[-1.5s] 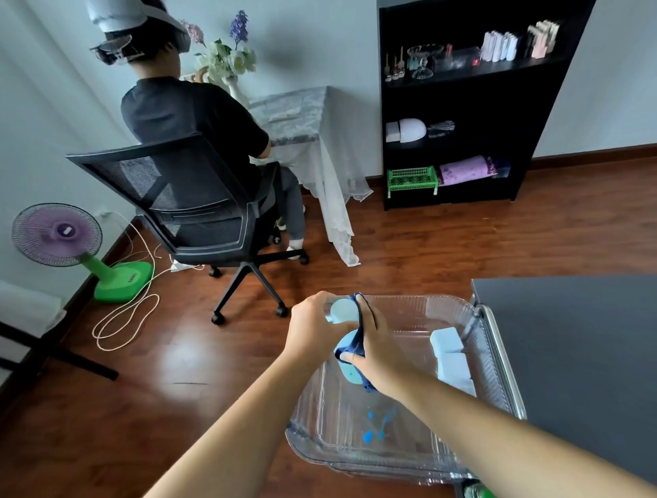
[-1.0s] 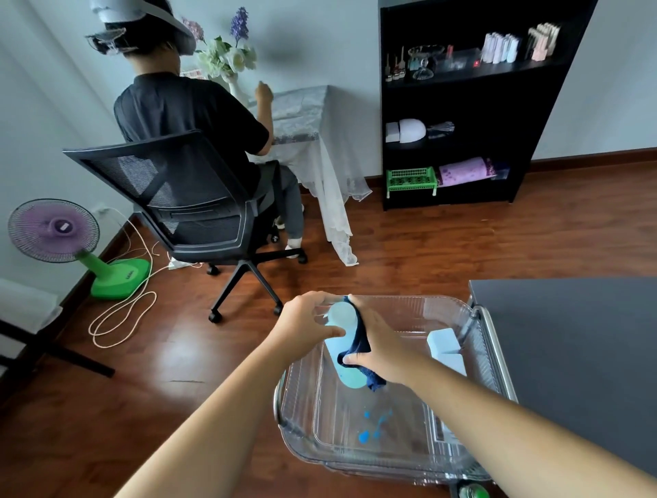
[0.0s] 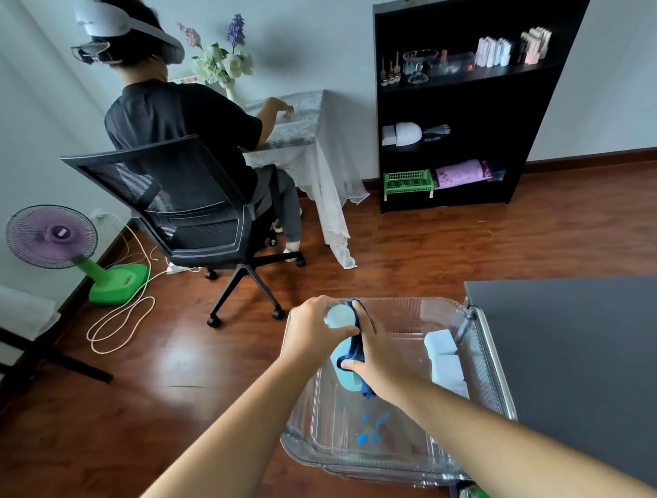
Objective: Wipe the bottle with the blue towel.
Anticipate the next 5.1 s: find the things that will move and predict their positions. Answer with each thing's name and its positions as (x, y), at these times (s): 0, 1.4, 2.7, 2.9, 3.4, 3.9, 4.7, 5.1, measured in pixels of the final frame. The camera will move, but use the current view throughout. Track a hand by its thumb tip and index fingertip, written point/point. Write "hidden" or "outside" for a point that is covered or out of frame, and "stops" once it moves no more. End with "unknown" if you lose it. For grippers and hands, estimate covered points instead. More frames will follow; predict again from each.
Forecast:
light blue plastic bottle: (344, 345) (345, 345) (352, 342) (354, 345) (356, 345) (357, 343) stops
dark blue towel: (356, 349) (379, 353) (379, 329) (378, 323) (376, 318) (379, 331) (374, 341) (381, 339)
left hand: (357, 326)/(340, 304) (342, 335)/(329, 294) (364, 337)/(340, 304) (369, 343)/(345, 305) (363, 346)/(356, 308) (363, 347)/(350, 300) (374, 345)/(352, 310) (372, 351)/(356, 305)
right hand: (340, 362)/(351, 298) (363, 349)/(368, 300) (399, 355)/(370, 305) (385, 338)/(365, 301) (378, 332)/(362, 295) (375, 305)/(365, 297) (380, 324)/(367, 299) (379, 316)/(365, 296)

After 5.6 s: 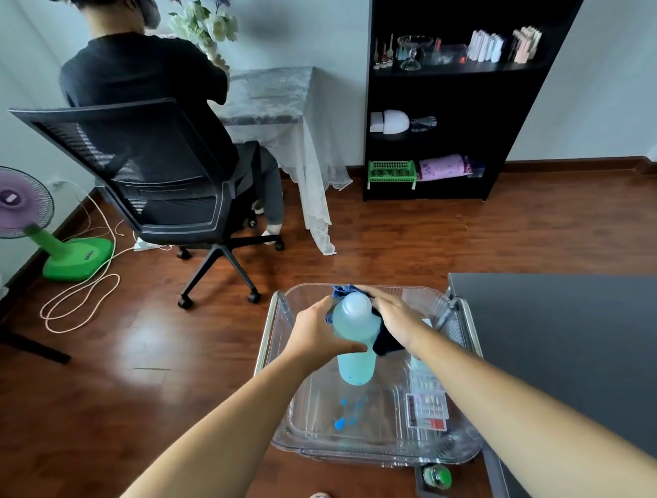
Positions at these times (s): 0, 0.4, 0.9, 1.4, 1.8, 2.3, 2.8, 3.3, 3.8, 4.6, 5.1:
light blue plastic bottle: (356, 338) (362, 334) (362, 325) (363, 323) (362, 324) (362, 321) (362, 322) (358, 324) (360, 324) (361, 325) (363, 318)
dark blue towel: (381, 329) (382, 333) (377, 329) (388, 320) (389, 324) (381, 323) (394, 310) (375, 319) (388, 325) (390, 325) (378, 355)
left hand: (368, 347)/(347, 304) (382, 344)/(352, 306) (375, 329)/(351, 300) (375, 331)/(357, 291) (376, 334)/(349, 301) (377, 326)/(358, 291) (364, 329)/(355, 283) (375, 340)/(359, 297) (372, 340)/(356, 293) (369, 346)/(348, 297) (371, 345)/(352, 311)
right hand: (373, 297)/(349, 287) (380, 315)/(362, 292) (379, 312)/(372, 292) (384, 296)/(365, 279) (379, 303)/(367, 279) (378, 310)/(376, 279) (397, 288)/(385, 278) (376, 317)/(379, 288) (390, 289)/(379, 279) (404, 309)/(395, 289) (388, 332)/(387, 308)

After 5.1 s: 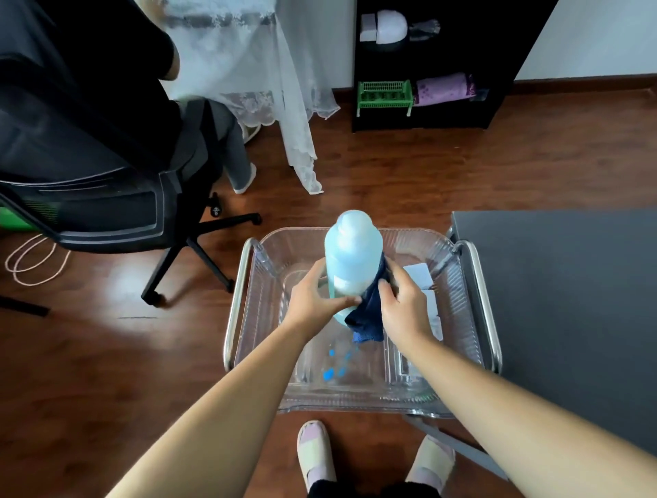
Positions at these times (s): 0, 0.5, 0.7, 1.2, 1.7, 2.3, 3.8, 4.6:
light blue plastic bottle: (353, 267) (337, 217) (328, 214) (319, 219) (345, 211) (356, 221) (388, 135) (414, 70)
dark blue towel: (370, 308) (358, 248) (341, 240) (346, 254) (365, 160) (368, 159) (397, 20) outside
left hand: (362, 298)/(340, 260) (343, 218)/(348, 220) (334, 209)/(342, 214) (317, 191)/(334, 209) (322, 158)/(338, 139) (345, 171)/(330, 126) (404, 73)/(378, 4) (465, 54)/outside
right hand: (382, 282)/(380, 255) (366, 244)/(350, 216) (345, 236)/(323, 194) (328, 254)/(346, 174) (346, 135)/(378, 69) (358, 137)/(370, 75) outside outside

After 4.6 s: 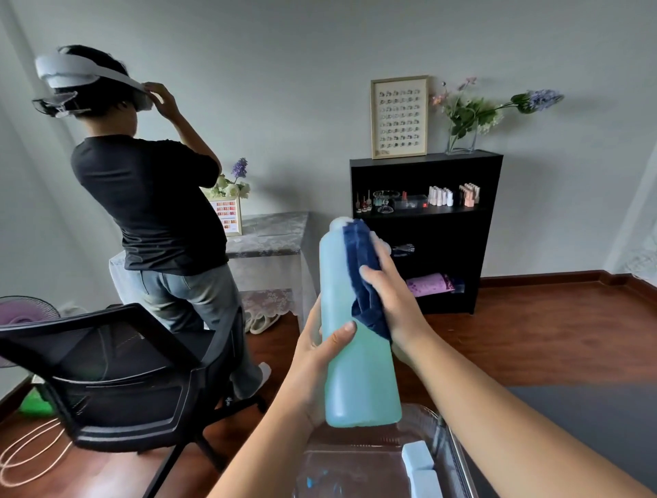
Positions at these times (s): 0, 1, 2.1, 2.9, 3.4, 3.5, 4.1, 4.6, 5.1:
light blue plastic bottle: (355, 327) (345, 308) (335, 302) (355, 323) (325, 301) (324, 304) (346, 342) (323, 348) (317, 422)
dark blue towel: (366, 281) (375, 297) (344, 318) (355, 307) (364, 347) (361, 346) (369, 316) (367, 393) (364, 452)
left hand: (362, 330)/(352, 293) (353, 307)/(330, 262) (321, 277)/(345, 274) (347, 294)/(361, 282) (342, 301)/(320, 266) (339, 297)/(318, 264) (344, 330)/(335, 304) (341, 351)/(326, 329) (339, 430)/(314, 402)
right hand: (357, 269)/(359, 234) (362, 284)/(351, 256) (328, 328)/(340, 262) (340, 307)/(366, 251) (354, 321)/(338, 301) (352, 328)/(348, 291) (364, 300)/(340, 300) (359, 371)/(342, 362) (364, 447)/(351, 431)

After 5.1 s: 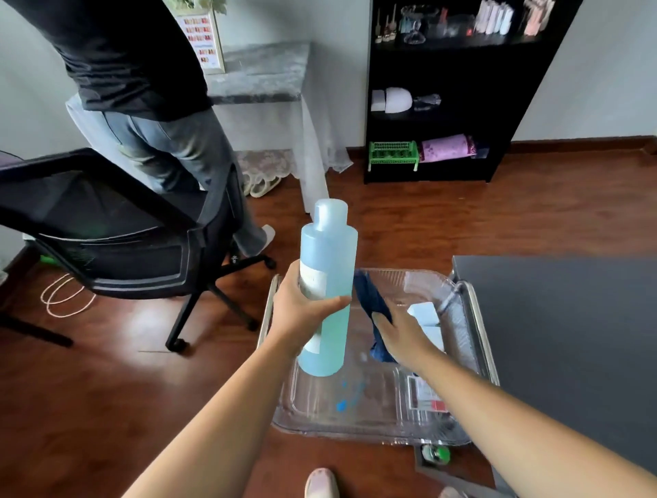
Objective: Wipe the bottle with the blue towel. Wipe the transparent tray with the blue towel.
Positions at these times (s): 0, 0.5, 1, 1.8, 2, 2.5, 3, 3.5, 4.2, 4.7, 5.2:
light blue plastic bottle: (326, 290) (316, 329) (311, 322) (307, 319) (308, 325) (313, 313) (352, 292) (346, 304) (353, 284) stops
dark blue towel: (376, 316) (354, 381) (359, 360) (360, 364) (360, 340) (363, 382) (354, 386) (351, 389) (325, 393) (312, 344) (309, 322)
transparent tray cart with metal handles: (377, 355) (377, 355) (377, 355) (369, 377) (371, 377) (369, 376) (366, 377) (370, 376) (375, 365) (372, 344) (367, 338)
left hand: (351, 299)/(323, 270) (339, 335)/(313, 299) (334, 329)/(309, 297) (328, 327)/(304, 298) (328, 335)/(305, 303) (334, 324)/(308, 292) (371, 312)/(342, 268) (362, 331)/(333, 283) (260, 345)/(245, 301) (252, 317)/(251, 275) (256, 315)/(256, 271)
right hand: (376, 312)/(362, 297) (343, 388)/(335, 366) (336, 379)/(342, 339) (350, 384)/(334, 355) (347, 353)/(338, 327) (354, 407)/(335, 381) (352, 411)/(331, 388) (347, 415)/(329, 390) (317, 422)/(303, 393) (293, 354)/(292, 329) (289, 324)/(296, 302)

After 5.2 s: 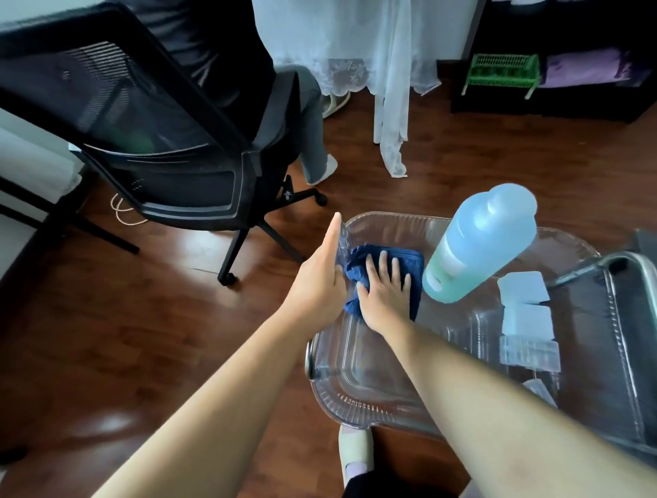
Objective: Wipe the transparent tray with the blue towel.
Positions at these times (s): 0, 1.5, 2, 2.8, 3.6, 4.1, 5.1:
dark blue towel: (385, 281) (386, 360) (384, 287) (440, 358) outside outside outside
transparent tray cart with metal handles: (477, 327) (482, 331) (482, 328) (482, 349) stops
left hand: (332, 272)/(337, 212) (336, 263)/(343, 209) (339, 257)/(343, 208) (369, 262)/(365, 205) outside outside outside
right hand: (360, 280)/(370, 254) (376, 392)/(351, 363) (356, 292)/(362, 263) (434, 354)/(407, 328) outside outside outside

